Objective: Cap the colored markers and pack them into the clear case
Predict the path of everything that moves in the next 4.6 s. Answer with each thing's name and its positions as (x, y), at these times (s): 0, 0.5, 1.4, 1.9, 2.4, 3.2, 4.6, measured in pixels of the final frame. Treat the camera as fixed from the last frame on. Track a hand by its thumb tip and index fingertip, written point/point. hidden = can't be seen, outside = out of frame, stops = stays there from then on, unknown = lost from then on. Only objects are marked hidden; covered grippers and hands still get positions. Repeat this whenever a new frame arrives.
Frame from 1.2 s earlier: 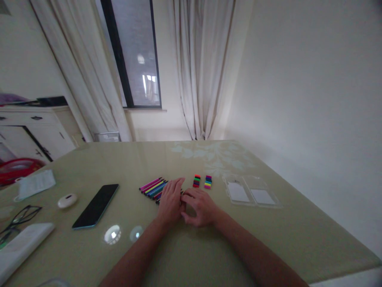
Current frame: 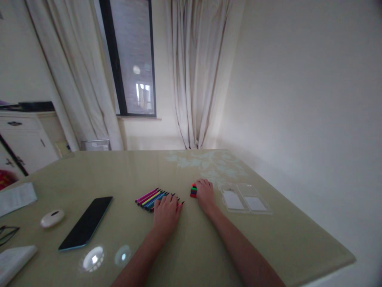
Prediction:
orange marker: (178, 207) (179, 209) (181, 200) (185, 202) (195, 223) (193, 226) (193, 226)
black marker: hidden hidden hidden hidden (168, 210) (173, 207) (188, 202)
orange marker cap: (195, 185) (195, 185) (196, 192) (192, 198) (205, 221) stops
black marker cap: (194, 187) (194, 187) (194, 187) (194, 187) (194, 187) (196, 187) (196, 200)
left hand: (179, 204)/(177, 205) (180, 205)/(178, 206) (183, 202)/(184, 201) (188, 206)/(189, 206) (199, 227)/(198, 229) (174, 207)/(174, 207) (183, 204)/(185, 205)
right hand: (197, 187)/(195, 186) (196, 186)/(193, 186) (198, 195)/(194, 194) (195, 201)/(191, 201) (202, 191)/(198, 190) (198, 190)/(197, 189) (195, 202)/(192, 200)

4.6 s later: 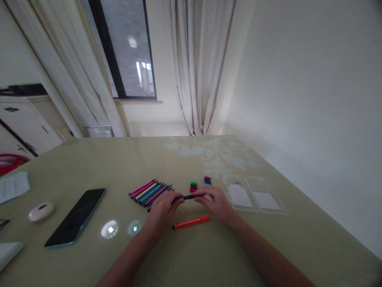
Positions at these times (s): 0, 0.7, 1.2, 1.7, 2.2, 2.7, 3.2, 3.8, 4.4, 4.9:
black marker: (187, 198) (190, 217) (187, 220) stops
red marker: (157, 197) (157, 197) (160, 195) (163, 194) (176, 194) (184, 196) (185, 206) (183, 214) stops
blue marker: (148, 192) (148, 192) (148, 192) (148, 192) (148, 192) (148, 192) (148, 192) (156, 189) (164, 185) (181, 194)
black marker cap: (196, 195) (201, 215) stops
red marker cap: (193, 191) (194, 191) (197, 194) (197, 190) (195, 189) (193, 195) (197, 205) (196, 210) stops
left hand: (181, 198)/(184, 199) (192, 214)/(191, 216) (158, 192)/(158, 195) (160, 192)/(159, 195) (174, 193)/(175, 194) (180, 196)/(183, 197) (186, 206)/(187, 208) (149, 187)/(150, 188) (163, 188)/(164, 187) (177, 197)/(179, 196)
right hand: (194, 198)/(192, 195) (199, 192)/(194, 191) (199, 195)/(197, 194) (199, 191)/(197, 191) (198, 192)/(193, 189) (196, 195)/(191, 194) (200, 190)/(195, 188) (200, 193)/(196, 191) (198, 190)/(196, 188) (196, 194)/(193, 191)

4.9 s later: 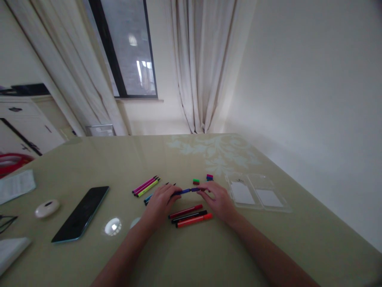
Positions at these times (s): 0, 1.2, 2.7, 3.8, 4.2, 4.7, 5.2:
blue marker: (183, 191) (185, 197) (178, 192) (179, 189) (182, 190) (186, 194) (187, 208)
blue marker cap: (209, 178) (209, 178) (209, 178) (211, 177) (199, 186) (195, 193) (197, 205)
left hand: (179, 195)/(181, 193) (184, 199)/(186, 198) (180, 194)/(181, 191) (180, 191)/(183, 187) (180, 192)/(184, 190) (183, 195)/(187, 194) (187, 207)/(189, 208)
right hand: (198, 192)/(195, 188) (214, 174)/(210, 174) (203, 185)/(200, 183) (213, 180)/(211, 180) (200, 188)/(198, 184) (197, 193)/(195, 191) (202, 188)/(200, 186)

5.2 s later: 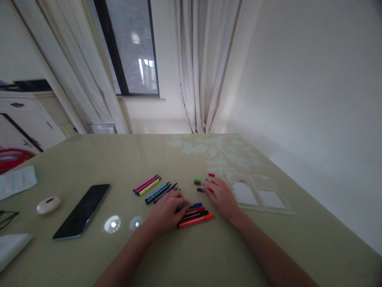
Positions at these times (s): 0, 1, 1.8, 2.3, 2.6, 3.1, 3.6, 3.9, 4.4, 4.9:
dark purple marker: hidden (179, 191) (187, 200) stops
brown marker: hidden hidden hidden (169, 199) (169, 198) (171, 192) (179, 193) (182, 194) (184, 197) (195, 214)
dark purple marker cap: (200, 190) (199, 187) (199, 198) (196, 195) stops
brown marker cap: (197, 183) (197, 183) (197, 183) (197, 186) (199, 189) (198, 189) (195, 190) (195, 191) (193, 194) (186, 204)
left hand: (188, 206)/(190, 208) (177, 193)/(177, 192) (184, 202)/(185, 203) (166, 192)/(166, 195) (169, 195)/(167, 197) (174, 193)/(174, 192) (181, 195)/(183, 194) (183, 196)/(185, 195) (185, 198)/(188, 198) (173, 197)/(172, 198)
right hand: (203, 188)/(201, 186) (201, 189)/(199, 185) (201, 188)/(197, 187) (201, 189)/(196, 187) (200, 191)/(197, 191) (199, 192)/(195, 190) (199, 191)/(195, 190) (199, 193)/(194, 191) (198, 193)/(194, 194) (200, 188)/(195, 187)

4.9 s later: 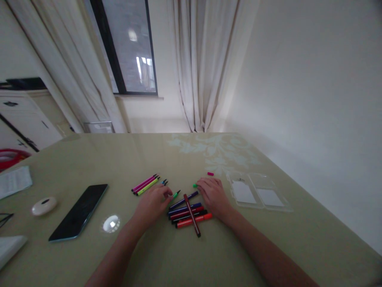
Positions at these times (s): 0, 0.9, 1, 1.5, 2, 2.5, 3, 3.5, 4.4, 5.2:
brown marker: (192, 215) (192, 215) (192, 215) (192, 215) (192, 210) (193, 192) (186, 203) stops
green marker: (171, 199) (179, 193) (181, 193) (184, 196) (178, 195) (183, 198) stops
brown marker cap: (186, 199) (186, 199) (186, 199) (186, 199) (183, 207) (205, 183) (199, 199) stops
green marker cap: (196, 185) (195, 189) (194, 189) (193, 194) (187, 192) (189, 192) stops
pink-purple marker cap: (209, 190) (209, 190) (209, 190) (209, 190) (209, 190) (209, 190) (209, 190) (208, 189) (206, 186) (202, 185)
left hand: (172, 196)/(171, 197) (180, 194)/(181, 193) (181, 194)/(182, 193) (186, 195)/(186, 196) (178, 194)/(179, 197) (182, 192)/(185, 190) (184, 204)/(184, 202) (158, 189)/(158, 189) (142, 181)/(144, 183) (148, 183)/(153, 181)
right hand: (199, 187)/(194, 186) (198, 190)/(195, 188) (197, 192)/(194, 190) (199, 194)/(195, 192) (186, 214)/(185, 208) (198, 189)/(199, 187) (213, 178)/(211, 178) (207, 189)/(210, 190) (206, 187)/(206, 188) (202, 187)/(201, 186)

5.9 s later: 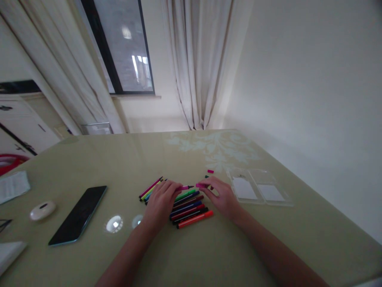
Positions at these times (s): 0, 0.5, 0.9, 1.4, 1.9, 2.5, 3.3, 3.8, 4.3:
pink-purple marker: (180, 188) (185, 194) (185, 196) (183, 202) stops
magenta marker: (150, 187) (150, 187) (150, 187) (152, 184) (153, 184) (178, 188) (185, 195) (187, 196) (185, 200)
pink-purple marker cap: (199, 185) (194, 192) (195, 195) (197, 199) stops
magenta marker cap: (211, 171) (211, 171) (209, 174) (206, 177) (204, 179) (199, 185) (194, 193) (196, 191) (196, 195)
left hand: (180, 190)/(182, 188) (186, 195)/(189, 193) (185, 197)/(187, 196) (151, 184)/(152, 187) (154, 186)/(154, 188) (177, 190)/(181, 187) (186, 195)/(191, 195) (185, 198)/(186, 198) (159, 185)/(160, 186)
right hand: (200, 188)/(196, 186) (199, 193)/(195, 192) (209, 180)/(203, 173) (217, 179)/(213, 177) (204, 182)/(203, 180) (200, 187)/(197, 185) (198, 192)/(198, 192) (213, 174)/(208, 172) (210, 183)/(209, 183)

